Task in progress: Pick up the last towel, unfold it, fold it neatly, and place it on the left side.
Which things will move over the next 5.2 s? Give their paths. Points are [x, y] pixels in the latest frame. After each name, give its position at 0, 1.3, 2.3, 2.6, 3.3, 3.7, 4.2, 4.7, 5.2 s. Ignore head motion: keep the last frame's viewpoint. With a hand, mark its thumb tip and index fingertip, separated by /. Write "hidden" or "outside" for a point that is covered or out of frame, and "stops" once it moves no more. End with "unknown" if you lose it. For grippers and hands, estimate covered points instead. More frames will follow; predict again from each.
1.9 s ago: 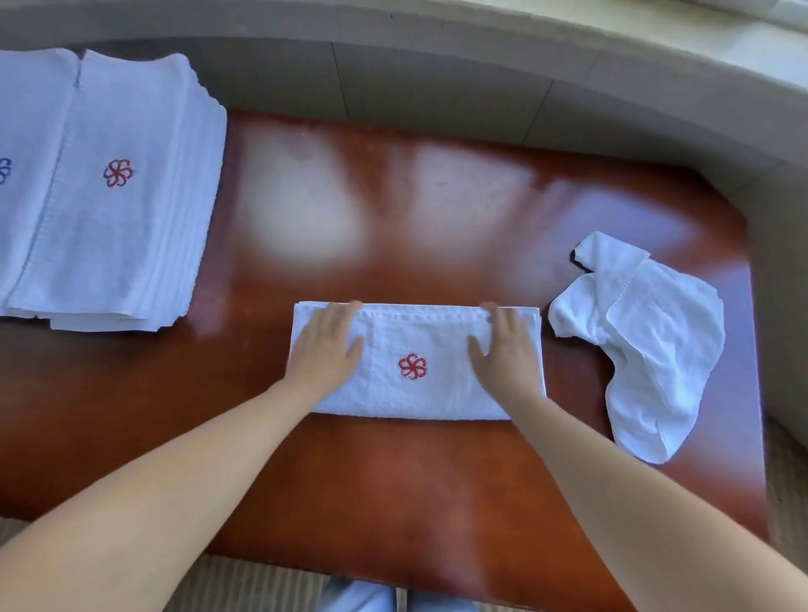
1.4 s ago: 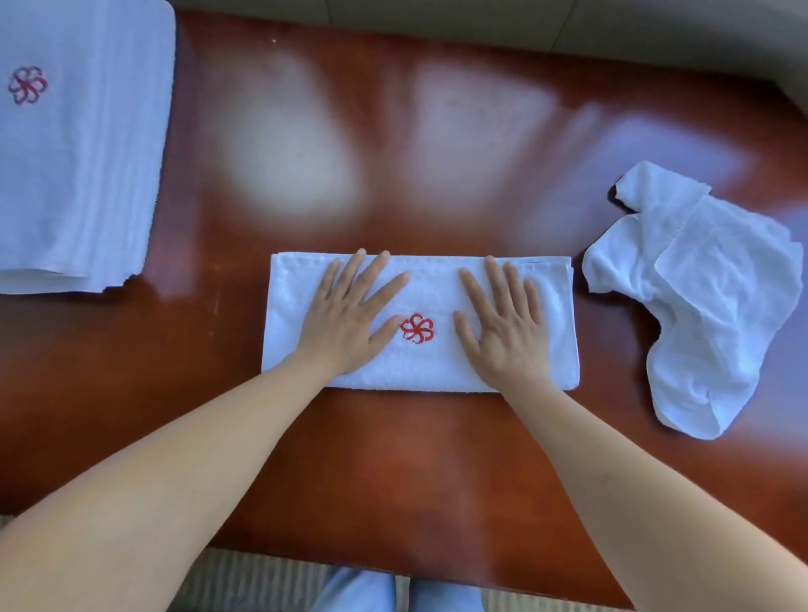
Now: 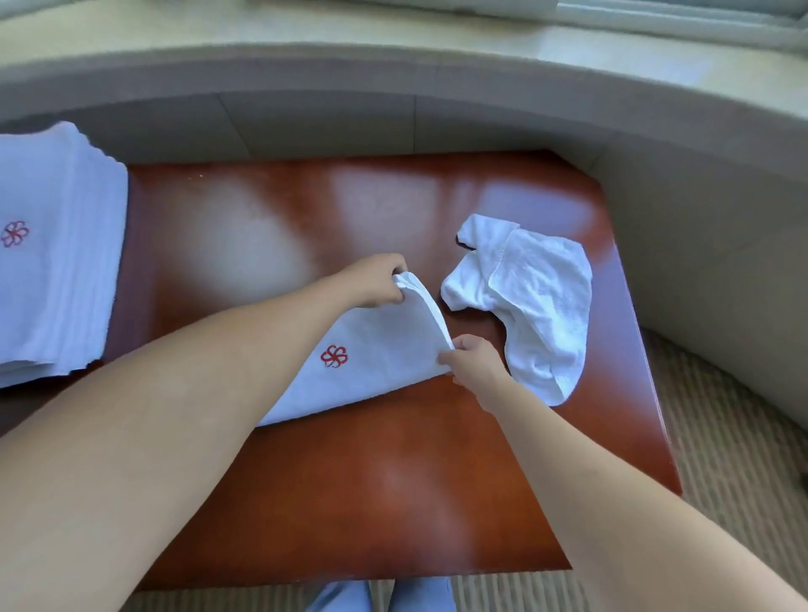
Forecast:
white towel with red flower: [336, 356] outside outside outside [11, 245] [32, 242] [1, 241] stops
left hand: [397, 296]/[402, 286] outside outside outside outside outside outside outside outside
right hand: [442, 360]/[449, 362] outside outside outside [33, 129]/[40, 127] [53, 133]/[66, 128] outside/[15, 193] outside outside

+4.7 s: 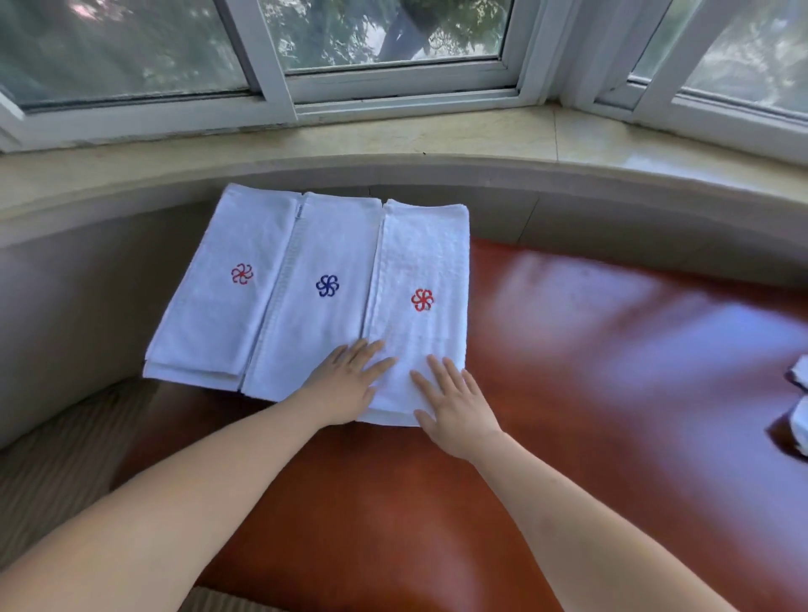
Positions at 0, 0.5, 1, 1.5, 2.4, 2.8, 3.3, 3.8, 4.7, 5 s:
white towel with red flower and tag: [800, 410] [800, 410] [800, 410] [800, 410] [800, 410] [799, 437] outside outside [673, 477] [662, 479]
left hand: [372, 385]/[392, 350] [420, 474]/[424, 417] outside/[638, 580] outside outside outside outside outside [788, 490]/[801, 498] [725, 488]/[738, 498]
right hand: [417, 410]/[417, 368] [470, 494]/[472, 443] outside outside outside outside outside outside outside [801, 574]/outside

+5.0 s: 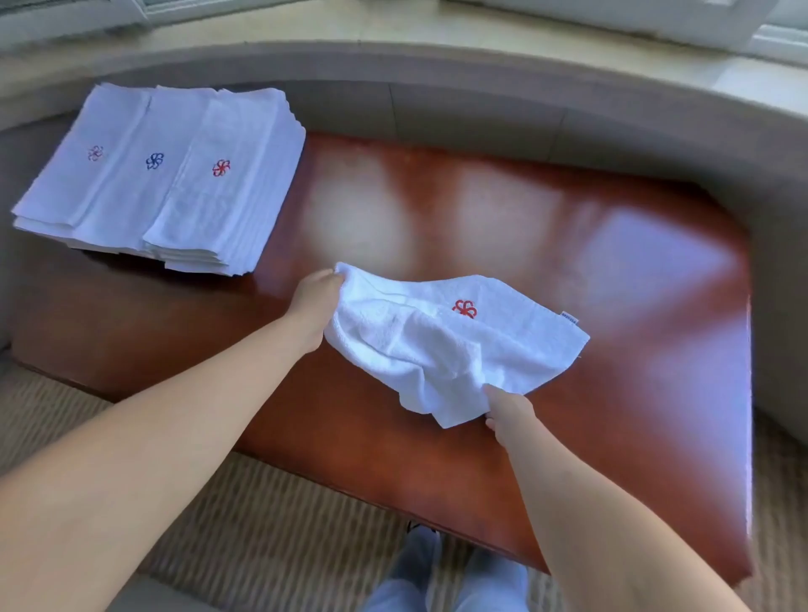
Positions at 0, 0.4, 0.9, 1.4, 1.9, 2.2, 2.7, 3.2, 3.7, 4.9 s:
white towel with red flower and tag: [444, 343] [439, 338] [495, 276] [510, 239] [508, 256] [503, 267] [509, 289] [491, 310] [482, 297] [481, 301]
left hand: [345, 286]/[352, 293] [345, 280]/[355, 283] [330, 200]/[347, 193] [307, 136]/[319, 134] [330, 181]/[348, 161] [330, 165]/[320, 183] [322, 261]/[335, 267] [372, 190]/[360, 166] [380, 342]/[368, 327] [362, 346]/[360, 350]
right hand: [480, 396]/[488, 406] [563, 330]/[562, 339] [678, 228]/[667, 234] [788, 141]/outside [751, 281]/[736, 272] [787, 207]/[775, 238] [739, 327]/[721, 323] [690, 235]/[708, 210] [577, 375]/[590, 375] [582, 385]/[583, 390]

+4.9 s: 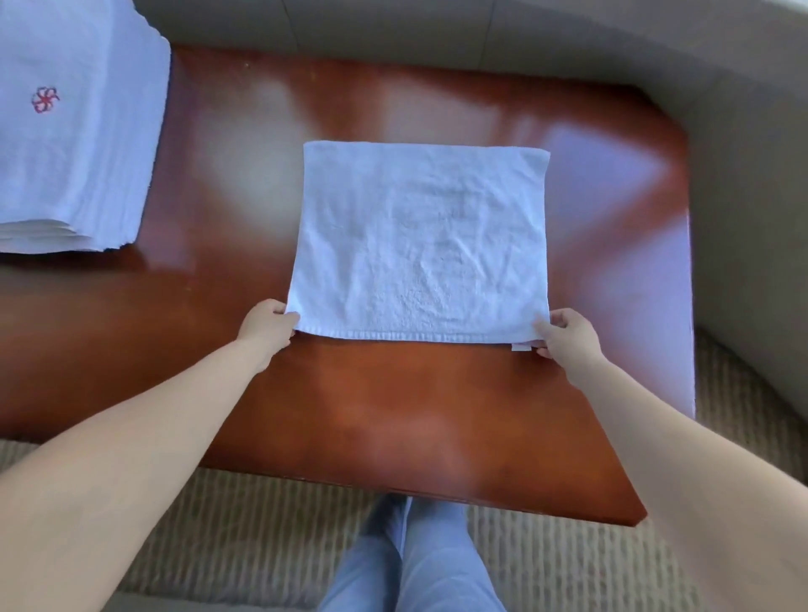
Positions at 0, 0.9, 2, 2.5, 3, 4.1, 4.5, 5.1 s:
white towel with red flower and tag: [423, 242] [423, 237] [453, 128] [430, 289] [434, 269] [433, 259] stops
left hand: [292, 315]/[291, 319] [301, 286]/[301, 287] outside [309, 369]/[312, 347] [285, 280]/[298, 272] [350, 245]/[341, 213] [424, 258]/[425, 230] [376, 254]/[369, 220]
right hand: [538, 320]/[540, 324] [548, 320]/[544, 319] [785, 31]/[776, 12] [570, 384]/[552, 365] [597, 298]/[584, 296] [539, 248]/[554, 259] [439, 259]/[445, 232] [513, 272]/[531, 242]

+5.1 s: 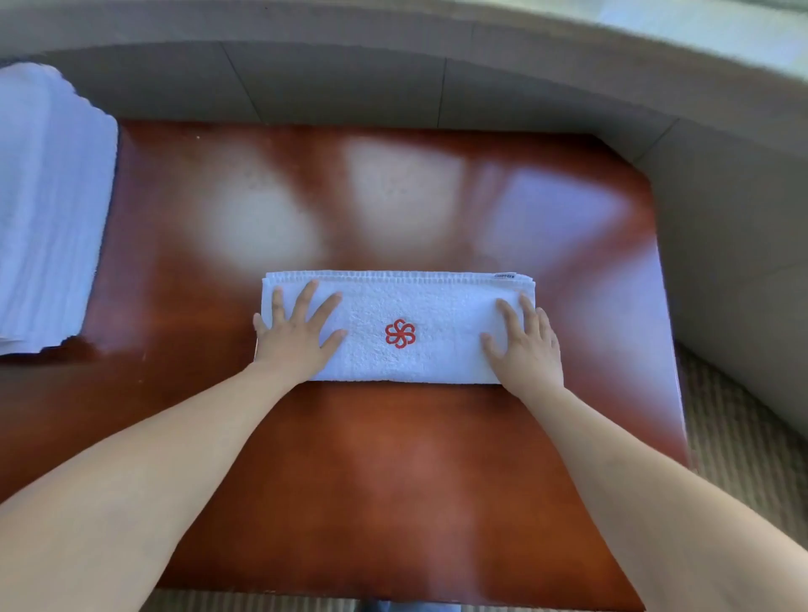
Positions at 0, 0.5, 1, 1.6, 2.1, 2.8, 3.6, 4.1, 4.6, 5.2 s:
white towel with red flower and tag: [400, 329] [397, 316] [423, 332] [323, 281] outside outside outside outside outside outside
left hand: [341, 328]/[332, 292] [478, 306]/[489, 265] [502, 277]/[511, 274] [249, 190]/[258, 170] outside unknown
right hand: [487, 337]/[503, 303] [527, 351]/[547, 356] [526, 361]/[521, 359] [404, 217]/[400, 207] outside unknown

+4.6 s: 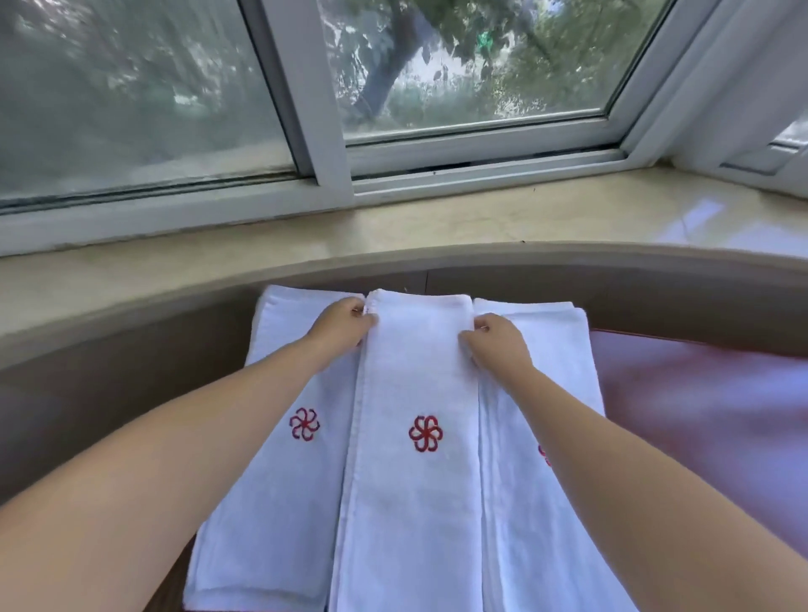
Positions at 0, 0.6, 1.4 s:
left hand: [373, 317]/[362, 328] [383, 342]/[376, 296] outside/[378, 574]
right hand: [467, 337]/[470, 342] [466, 348]/[479, 314] outside/[466, 580]

